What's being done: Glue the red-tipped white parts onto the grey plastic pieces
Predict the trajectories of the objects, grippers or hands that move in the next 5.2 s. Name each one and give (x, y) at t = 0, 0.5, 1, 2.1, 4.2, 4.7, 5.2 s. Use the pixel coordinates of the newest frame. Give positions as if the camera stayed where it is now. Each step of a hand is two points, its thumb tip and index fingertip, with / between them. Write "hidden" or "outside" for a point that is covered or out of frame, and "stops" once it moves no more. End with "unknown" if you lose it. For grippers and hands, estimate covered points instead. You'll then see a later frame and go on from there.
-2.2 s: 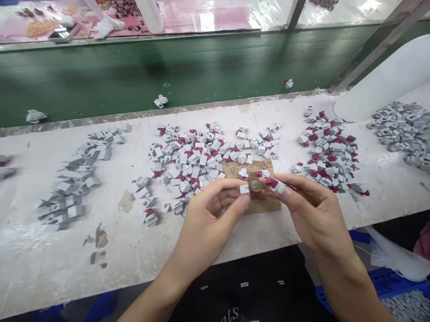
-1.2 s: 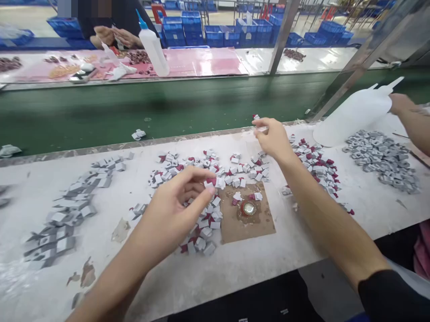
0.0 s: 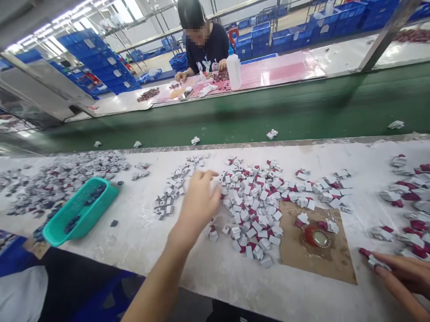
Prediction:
red-tipped white part: hidden hidden (366, 259) (342, 250) (281, 133) (261, 147) (261, 147)
grey plastic piece: hidden hidden (206, 206) hidden hidden (258, 150) (258, 150)
red-tipped white part: (396, 124) (396, 124) (396, 124) (396, 124) (365, 239) hidden hidden
left hand: (217, 183)/(220, 178) (183, 191)/(188, 192) (203, 200)/(203, 199) (280, 286)/(296, 279) (291, 122)/(282, 122) (203, 174)/(201, 172) (217, 186)/(218, 184)

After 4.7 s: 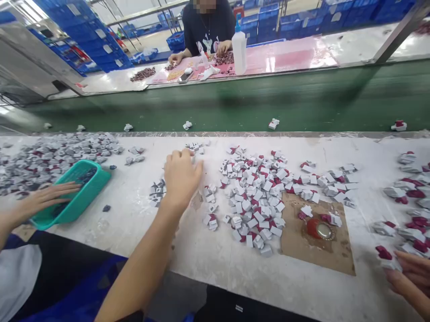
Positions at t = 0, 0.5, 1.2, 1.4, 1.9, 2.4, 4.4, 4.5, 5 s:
red-tipped white part: hidden hidden (357, 241) (357, 241) (392, 250) (391, 253) (295, 126) stops
grey plastic piece: hidden (220, 178) (302, 237) (316, 242) (341, 232) (346, 243) (290, 128) stops
red-tipped white part: (399, 126) (399, 126) (399, 126) (399, 126) (399, 126) (399, 126) (375, 251) (373, 246) (342, 234)
grey plastic piece: hidden hidden hidden hidden hidden hidden hidden (198, 150) (251, 211)
left hand: (203, 161)/(201, 159) (220, 173)/(220, 172) (297, 236)/(293, 234) (312, 241)/(308, 236) (343, 236)/(343, 233) (338, 248)/(350, 251) (212, 148)/(208, 153) (217, 149)/(210, 153) (264, 214)/(259, 208)

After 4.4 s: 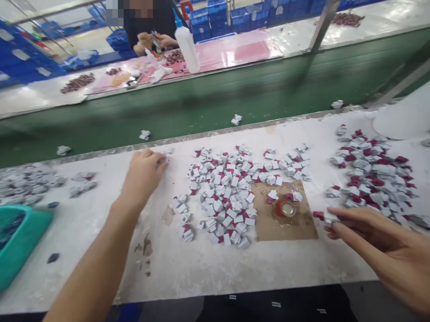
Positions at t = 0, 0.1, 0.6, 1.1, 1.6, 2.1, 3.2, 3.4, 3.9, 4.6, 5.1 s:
red-tipped white part: (325, 217) (323, 215) (299, 211) (313, 216) (301, 221) (243, 191) (171, 138) (160, 129) stops
grey plastic piece: hidden (157, 162) (219, 212) (282, 209) (287, 218) (234, 194) (167, 143) (154, 132) stops
red-tipped white part: (337, 105) (337, 105) (337, 105) (337, 105) (337, 105) (337, 105) (345, 177) (313, 188) (293, 235) (310, 224) (302, 218)
grey plastic piece: hidden hidden hidden hidden hidden hidden hidden hidden hidden (160, 200) (169, 201)
left hand: (172, 157)/(170, 163) (176, 157)/(171, 163) (230, 213)/(226, 208) (296, 216)/(294, 211) (300, 222)/(304, 218) (247, 199)/(245, 191) (287, 120)/(285, 122) (311, 189)/(314, 187) (214, 208)/(214, 198) (168, 198)/(157, 198) (167, 207)/(166, 204)
right hand: (331, 222)/(329, 211) (327, 221)/(324, 211) (306, 216)/(299, 208) (316, 219)/(314, 208) (304, 221)/(300, 214) (287, 133)/(279, 126) (334, 178)/(332, 173) (313, 185)/(310, 181) (304, 240)/(298, 222) (315, 224)/(311, 217) (305, 220)/(296, 214)

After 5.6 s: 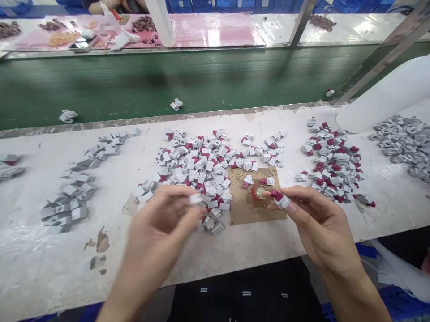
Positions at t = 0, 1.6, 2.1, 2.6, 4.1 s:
red-tipped white part: (281, 199) (239, 95) (104, 103) stops
grey plastic piece: (196, 199) hidden (98, 106) stops
red-tipped white part: (330, 93) (330, 93) (303, 127) (282, 152) (279, 189)
left hand: (200, 203)/(194, 194) (244, 93)/(237, 92) (226, 130)/(228, 121) (76, 167)/(80, 161) (254, 195)/(255, 191)
right hand: (284, 200)/(282, 191) (278, 142)/(273, 142) unknown

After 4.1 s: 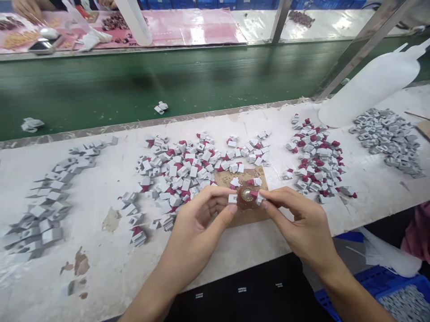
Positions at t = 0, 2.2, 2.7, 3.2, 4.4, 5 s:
red-tipped white part: (257, 197) (198, 98) stops
grey plastic piece: (232, 199) (193, 101) stops
red-tipped white part: hidden hidden (287, 173) (281, 186) (262, 198) (265, 201)
grey plastic piece: hidden hidden hidden (185, 217) (221, 208) (245, 203)
right hand: (264, 201)/(256, 196) (273, 135)/(275, 137) (289, 177)/(281, 172) (286, 183)/(279, 179) (265, 202)/(260, 195) (267, 203)/(266, 194)

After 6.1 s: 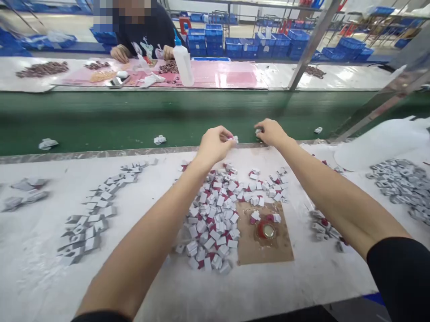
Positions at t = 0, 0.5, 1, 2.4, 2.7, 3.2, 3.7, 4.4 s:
red-tipped white part: (234, 140) (218, 135) (219, 146) stops
grey plastic piece: (240, 177) (214, 138) (215, 149) stops
red-tipped white part: (259, 132) hidden hidden (293, 223) (292, 223) (284, 237) (282, 242) (280, 232)
grey plastic piece: hidden hidden hidden (191, 194) (253, 223) (270, 237) (276, 240) (274, 231)
left hand: (236, 143)/(235, 141) (220, 143)/(219, 138) (138, 182)/(140, 180) (198, 195)/(201, 189) (271, 228)/(267, 221) (295, 262)/(278, 240) (301, 268)/(286, 245) (290, 251)/(281, 239)

